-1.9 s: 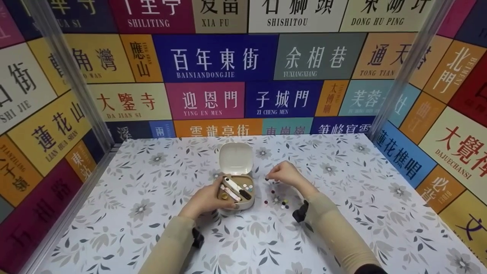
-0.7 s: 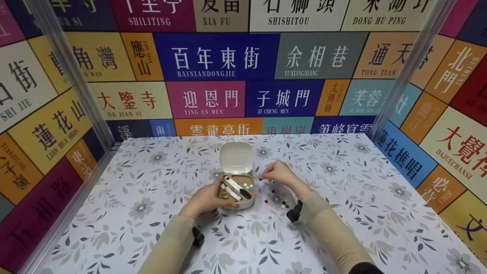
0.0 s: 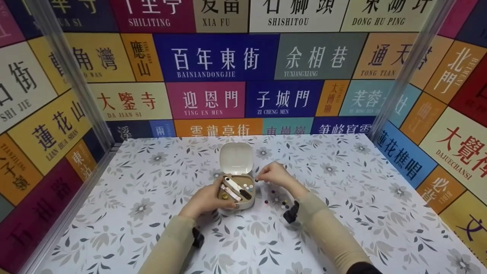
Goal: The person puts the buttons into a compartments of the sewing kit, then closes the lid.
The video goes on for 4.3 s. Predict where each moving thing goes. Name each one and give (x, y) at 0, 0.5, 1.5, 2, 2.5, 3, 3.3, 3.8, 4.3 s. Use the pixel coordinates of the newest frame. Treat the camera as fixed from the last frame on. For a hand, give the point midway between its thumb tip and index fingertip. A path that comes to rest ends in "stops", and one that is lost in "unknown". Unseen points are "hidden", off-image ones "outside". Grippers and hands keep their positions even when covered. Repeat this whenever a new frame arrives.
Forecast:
dark brown button: (256, 180) (254, 181) (249, 184) stops

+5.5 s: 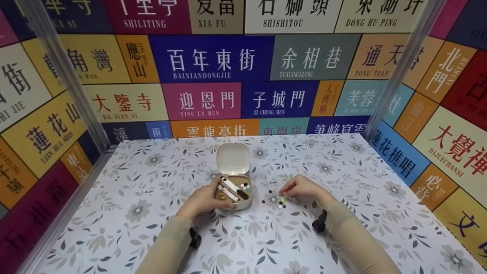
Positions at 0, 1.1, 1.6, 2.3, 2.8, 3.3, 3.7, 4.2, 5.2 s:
yellow button: (283, 199) (283, 199) (284, 200) (285, 198) (285, 192) (283, 187) (281, 187) (280, 186) (273, 182)
right hand: (287, 190) (289, 196) (291, 196) (290, 194) (289, 187) (286, 182) (284, 181) (282, 180) (277, 176)

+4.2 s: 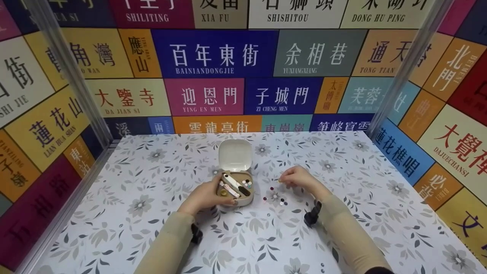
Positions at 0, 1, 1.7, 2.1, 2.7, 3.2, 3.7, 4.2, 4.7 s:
yellow button: (282, 183) (275, 179) (270, 178) (265, 178) (261, 177) (256, 177) (254, 176) (252, 176) (248, 177)
right hand: (284, 177) (279, 173) (274, 172) (269, 172) (265, 172) (260, 172) (258, 171) (255, 171) (252, 171)

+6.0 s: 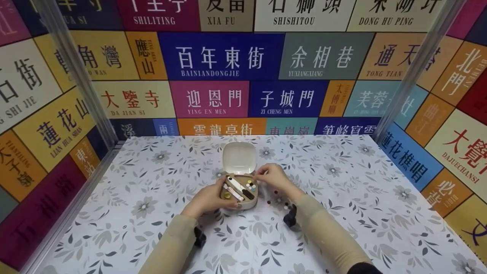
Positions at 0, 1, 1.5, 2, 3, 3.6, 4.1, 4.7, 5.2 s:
dark red button: (275, 192) (275, 192) (275, 192) (276, 192) (277, 192) (278, 189) (278, 187) (278, 185) (280, 182)
right hand: (260, 174) (282, 182) (281, 187) (279, 188) (282, 189) (283, 185) (283, 183) (283, 182) (285, 178)

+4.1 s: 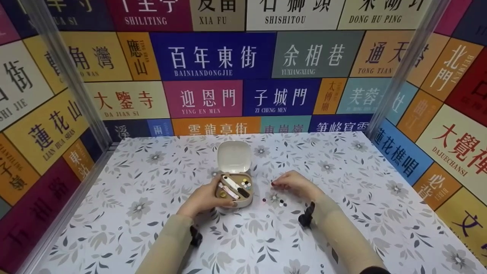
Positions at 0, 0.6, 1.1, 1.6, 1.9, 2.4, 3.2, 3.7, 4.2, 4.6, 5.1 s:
dark red button: (273, 184) (273, 183) (275, 180) (274, 175) (272, 174) (269, 174) (261, 174) (257, 174) (254, 175) stops
right hand: (278, 180) (278, 180) (279, 176) (278, 171) (276, 171) (273, 170) (267, 171) (263, 171) (260, 171) (257, 171) (256, 172)

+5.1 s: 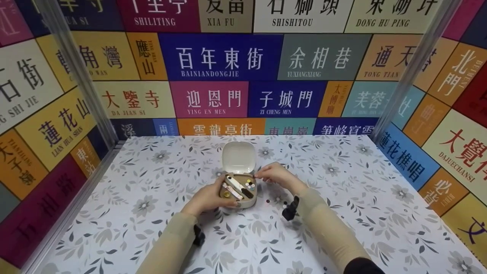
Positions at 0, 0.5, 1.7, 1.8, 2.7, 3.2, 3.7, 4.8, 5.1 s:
dark red button: (256, 177) (254, 177) (248, 179) (248, 180) (245, 181) (244, 181) hidden hidden hidden
right hand: (260, 173) (259, 172) (253, 174) (252, 175) (249, 176) (249, 177) (250, 176) (283, 180) (287, 185)

